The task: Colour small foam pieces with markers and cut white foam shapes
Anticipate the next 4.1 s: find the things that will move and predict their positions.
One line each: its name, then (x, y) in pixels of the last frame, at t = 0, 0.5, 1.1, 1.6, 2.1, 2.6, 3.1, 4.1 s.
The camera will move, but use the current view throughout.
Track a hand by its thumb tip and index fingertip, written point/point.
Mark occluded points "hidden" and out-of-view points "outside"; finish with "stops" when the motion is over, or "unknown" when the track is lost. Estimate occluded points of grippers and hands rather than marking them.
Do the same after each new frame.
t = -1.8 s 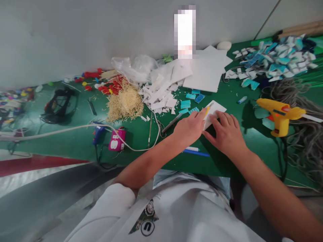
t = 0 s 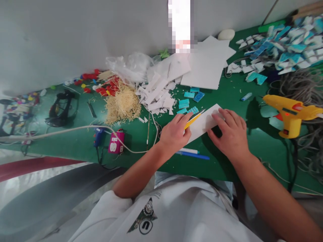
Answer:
yellow utility knife: (192, 122) (180, 125) (169, 130) (176, 135) (181, 137) (184, 132) stops
white rectangular foam board: (201, 124) (200, 126) (203, 131) stops
left hand: (184, 127)/(191, 113) (175, 129)/(179, 119) (165, 134)/(169, 124) (171, 143)/(176, 130) (177, 145)/(181, 131) (180, 144)/(184, 131) (181, 147)/(183, 132) (181, 147)/(184, 132)
right hand: (208, 127)/(210, 116) (208, 127)/(212, 116) (200, 137)/(204, 122) (193, 135)/(191, 124) stops

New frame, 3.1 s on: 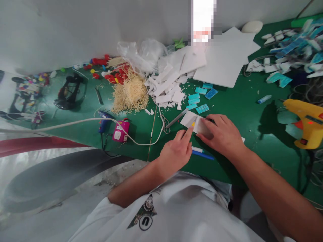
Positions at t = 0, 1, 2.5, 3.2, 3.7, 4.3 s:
yellow utility knife: (191, 128) (192, 128) (190, 132) (187, 140) (183, 143) (182, 146)
left hand: (186, 143)/(190, 128) (186, 143)/(191, 129) (184, 147)/(189, 132) (180, 151)/(187, 136) (176, 157)/(184, 142) (177, 159)/(182, 146)

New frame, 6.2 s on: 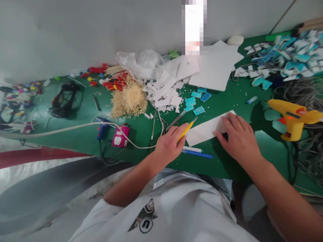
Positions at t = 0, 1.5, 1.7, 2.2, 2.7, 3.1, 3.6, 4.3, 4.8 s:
yellow utility knife: (186, 131) (221, 116) (220, 116) (219, 116) (218, 117) hidden hidden hidden hidden
white rectangular foam board: (211, 128) (211, 121) stops
left hand: (182, 134)/(186, 124) (209, 125)/(220, 113) (208, 125)/(219, 113) (207, 125)/(217, 112) (209, 126)/(218, 112) (210, 124)/(219, 112) (209, 123)/(219, 112) (214, 125)/(220, 109) (213, 126)/(220, 109)
right hand: (216, 130)/(220, 117) (224, 125)/(228, 114) (221, 127)/(220, 116) (218, 126)/(219, 117) (216, 127)/(218, 117) (217, 125)/(219, 114) (231, 119)/(230, 111) (218, 125)/(216, 115) (218, 125)/(217, 115)

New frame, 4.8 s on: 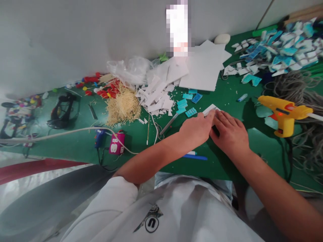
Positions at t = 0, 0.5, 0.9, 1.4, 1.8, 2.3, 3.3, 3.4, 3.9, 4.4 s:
yellow utility knife: hidden (208, 119) hidden hidden hidden hidden (154, 130) stops
white rectangular foam board: (203, 122) (202, 122) (200, 123) (199, 125) (198, 126) (198, 127) (201, 126) (200, 126) (204, 127) (213, 116)
left hand: (205, 127)/(211, 110) (198, 131)/(206, 115) (188, 136)/(200, 119) (176, 145)/(189, 129) (163, 156)/(176, 141) (153, 162)/(166, 149) (187, 130)/(185, 119) (190, 128)/(188, 118) (193, 127)/(193, 114) (204, 117)/(203, 111)
right hand: (210, 126)/(209, 115) (209, 125)/(210, 116) (209, 126)/(209, 116) (209, 126)/(209, 116) (208, 126)/(209, 116) (208, 126)/(209, 116) (207, 127)/(217, 108) (207, 127)/(216, 109) (210, 124)/(217, 108) (229, 117)/(238, 100)

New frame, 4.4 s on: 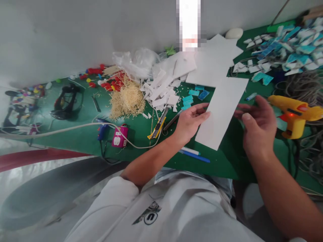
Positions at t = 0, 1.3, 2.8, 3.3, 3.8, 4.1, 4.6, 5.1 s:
white rectangular foam board: (221, 113) (234, 115) (242, 126) (234, 124) (227, 123) (223, 122) (222, 121) (207, 136)
narrow white foam strip: hidden (214, 112) (180, 76) (174, 81) stops
left hand: (212, 113)/(211, 107) (222, 115)/(215, 112) (172, 82)/(174, 71) (245, 158)/(249, 158) unknown
right hand: (238, 114)/(248, 98) (232, 120)/(228, 112) (242, 113)/(240, 114) unknown

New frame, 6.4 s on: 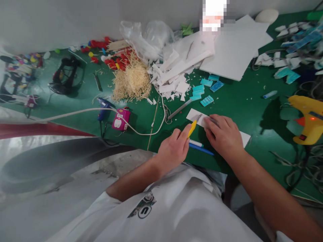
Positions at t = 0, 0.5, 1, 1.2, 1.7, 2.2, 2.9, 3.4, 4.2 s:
yellow utility knife: (191, 130) (195, 130) (195, 128) (196, 128) (197, 126) (200, 123) (200, 123) (195, 128) (191, 133)
left hand: (186, 138)/(189, 125) (190, 141)/(193, 127) (189, 139)/(194, 125) (190, 139)/(194, 125) (187, 139)/(196, 125) (188, 140)/(195, 123) (188, 141)/(196, 125) (184, 144)/(193, 128) (178, 150)/(188, 134)

